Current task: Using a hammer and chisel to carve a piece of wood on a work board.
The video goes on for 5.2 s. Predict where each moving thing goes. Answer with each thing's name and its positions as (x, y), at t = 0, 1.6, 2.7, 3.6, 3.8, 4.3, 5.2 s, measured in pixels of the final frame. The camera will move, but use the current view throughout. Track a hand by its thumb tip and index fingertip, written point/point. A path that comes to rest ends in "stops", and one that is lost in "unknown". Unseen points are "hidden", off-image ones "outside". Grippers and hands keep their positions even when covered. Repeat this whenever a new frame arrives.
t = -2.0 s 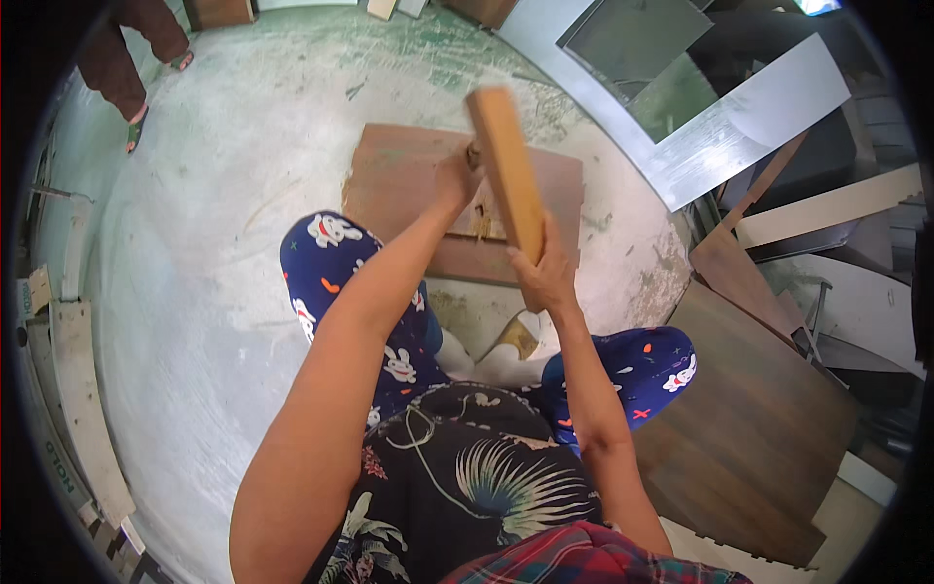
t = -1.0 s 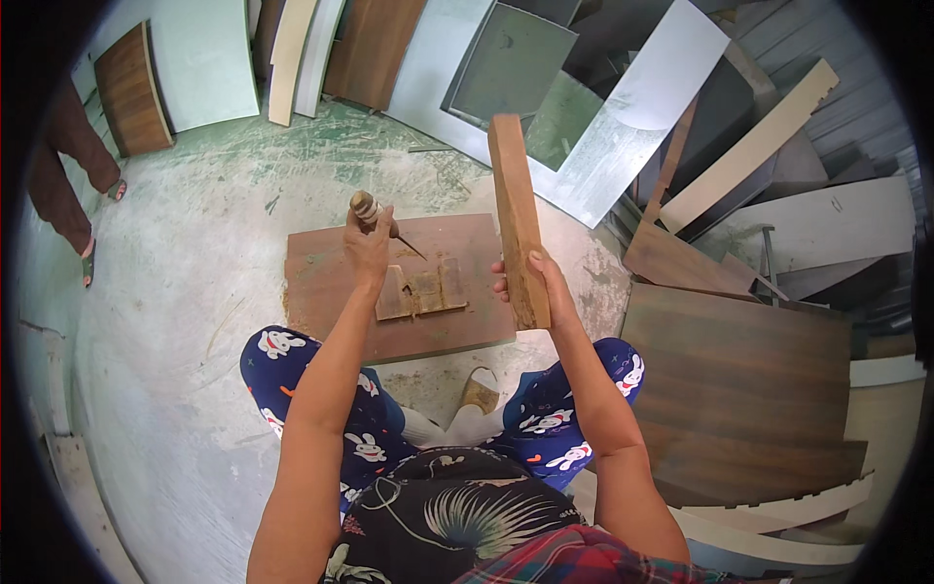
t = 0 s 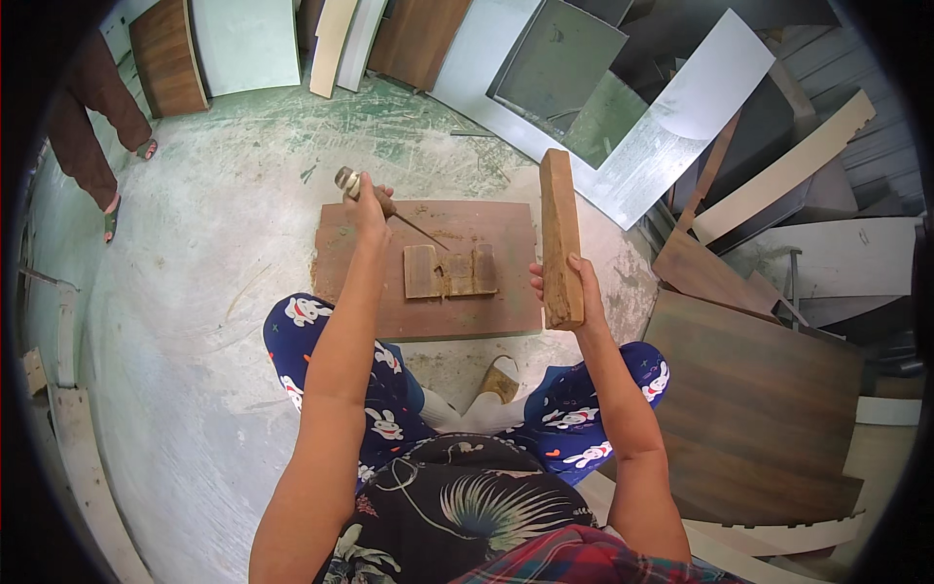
wooden-handled chisel: (385, 207) (402, 184) (405, 180) (407, 181) (407, 182) (383, 163) (401, 159)
long wooden block mallet: (560, 238) (586, 223) (573, 223) stops
left hand: (360, 174)/(363, 179) (362, 170)/(378, 175) (362, 171)/(382, 175) (368, 167)/(384, 177) (367, 167)/(385, 178) (339, 161)/(360, 169) (403, 160)/(391, 148)
right hand: (572, 256)/(544, 254) (596, 238)/(569, 229) (578, 240)/(552, 235) stops

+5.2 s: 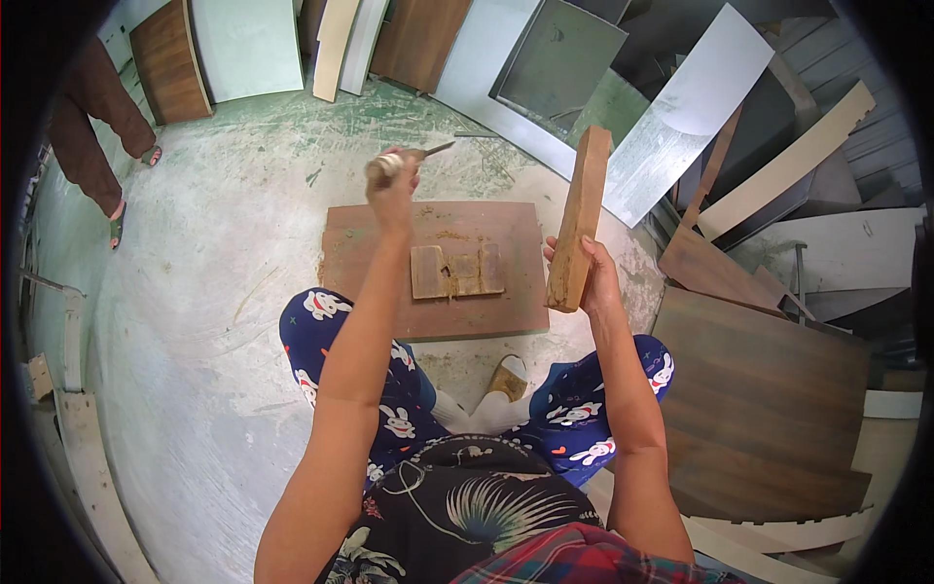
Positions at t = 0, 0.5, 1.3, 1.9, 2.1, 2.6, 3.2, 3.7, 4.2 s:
wooden-handled chisel: (407, 161) (429, 176) (433, 205) (402, 178) (395, 169) (330, 161) (430, 212) (445, 238) (479, 266)
long wooden block mallet: (579, 219) (541, 230) (539, 246) (578, 215) (576, 221) (548, 180) (514, 253) (522, 255) (512, 269)
left hand: (409, 162)/(397, 151) (447, 184)/(437, 163) (456, 197)/(434, 197) (399, 154)/(386, 157) (403, 159)/(390, 156) (350, 150)/(331, 143) (444, 207)/(431, 206) (461, 244)/(440, 235) (496, 265)/(491, 258)
right hand: (585, 237)/(564, 231) (545, 254)/(541, 250) (546, 259)/(542, 264) (586, 235)/(561, 231) (590, 233)/(560, 231) (565, 196)/(536, 202) (520, 266)/(503, 270) (518, 278)/(514, 271) (523, 279)/(493, 274)

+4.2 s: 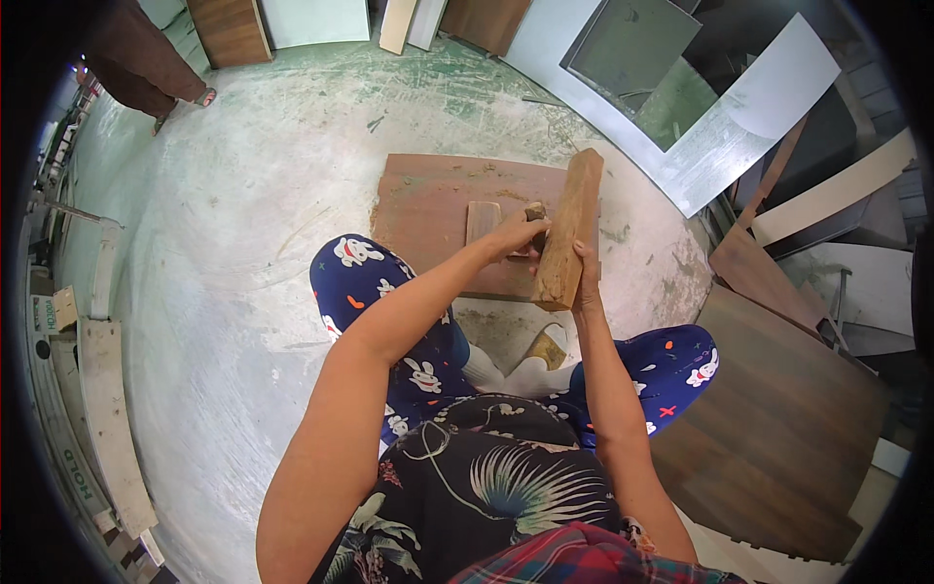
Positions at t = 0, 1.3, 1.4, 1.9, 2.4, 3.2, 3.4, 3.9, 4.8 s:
wooden-handled chisel: (536, 223) (528, 225) (518, 221) (494, 217) (497, 220) (506, 215) (505, 208) (500, 215) (533, 202)
long wooden block mallet: (569, 229) (563, 227) (560, 228) (583, 218) (579, 210) (534, 222) (540, 226) (533, 232) (578, 225)
left hand: (554, 224)/(548, 218) (546, 245)/(542, 217) (537, 239)/(532, 220) (507, 223)/(498, 200) (506, 225)/(498, 210) (517, 222)/(513, 209) (516, 219)/(511, 205) (518, 219)/(511, 204) (540, 209)/(533, 195)
right hand: (580, 241)/(549, 233) (577, 237)/(547, 228) (570, 238)/(542, 229) (574, 243)/(577, 234) (568, 248)/(576, 229) (539, 273)/(563, 225) (542, 269)/(565, 225) (542, 271)/(565, 224) (568, 262)/(597, 227)

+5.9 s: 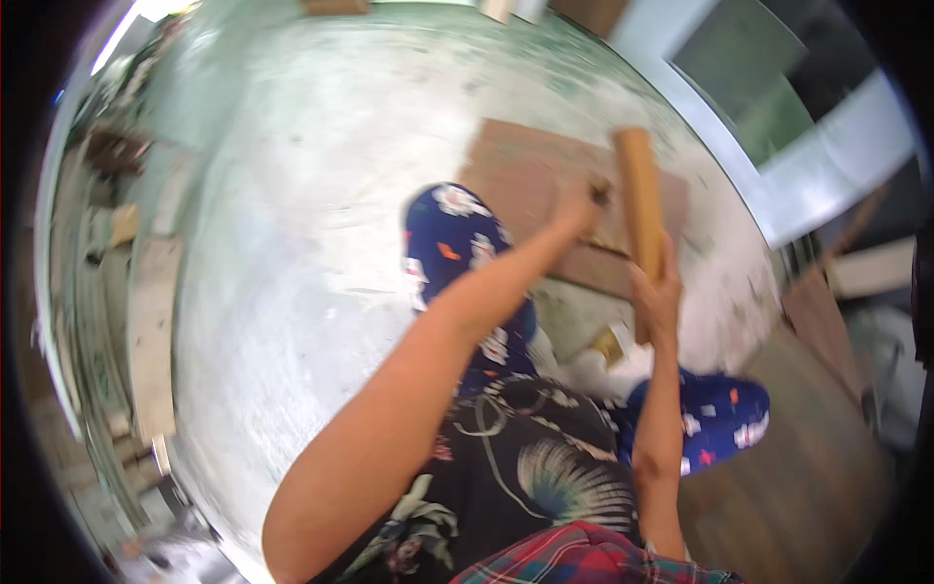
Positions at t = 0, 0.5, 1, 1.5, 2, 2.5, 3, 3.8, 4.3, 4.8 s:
wooden-handled chisel: (600, 194) (600, 194) (606, 195) (607, 197) (614, 202) (599, 181) (604, 189) (575, 174) (577, 176) (603, 189)
long wooden block mallet: (642, 226) (629, 219) (644, 216) (643, 231) (663, 236) (663, 252) stops
left hand: (595, 201)/(591, 180) (605, 204)/(602, 186) (607, 209)/(603, 187) (613, 212)/(606, 189) (618, 214)/(612, 193) (607, 196)/(595, 175) (614, 200)/(602, 181) (590, 170)/(576, 161) (590, 172)/(576, 163) (612, 192)/(601, 177)
right hand: (626, 265)/(652, 227) (625, 267)/(653, 225) (634, 260)/(664, 225) (639, 249)/(651, 235) (660, 243)/(660, 239) (666, 251)/(657, 254) (661, 251)/(654, 255) stops

